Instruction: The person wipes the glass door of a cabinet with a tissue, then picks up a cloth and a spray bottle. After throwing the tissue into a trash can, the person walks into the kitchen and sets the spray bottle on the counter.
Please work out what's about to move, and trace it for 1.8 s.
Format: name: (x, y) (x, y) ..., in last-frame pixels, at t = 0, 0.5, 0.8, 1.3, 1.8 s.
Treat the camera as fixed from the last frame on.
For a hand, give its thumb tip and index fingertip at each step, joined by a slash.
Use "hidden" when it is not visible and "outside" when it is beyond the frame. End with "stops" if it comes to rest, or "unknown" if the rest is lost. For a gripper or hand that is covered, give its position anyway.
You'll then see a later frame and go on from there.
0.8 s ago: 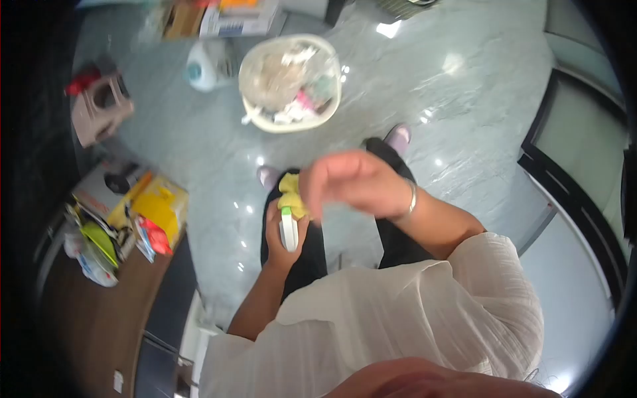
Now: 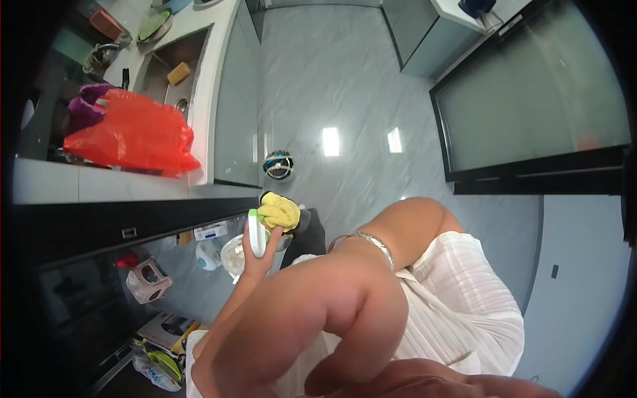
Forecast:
white spray bottle with green nozzle: (257, 235) (259, 56) (290, 5) outside outside
yellow cloth with dark edging: (280, 212) (283, 44) (308, 4) outside outside
left hand: (280, 234)/(268, 221) (280, 54)/(278, 46) (304, 4)/outside outside outside
right hand: (315, 383)/outside (307, 28)/(301, 18) (310, 4)/(300, 9) outside outside

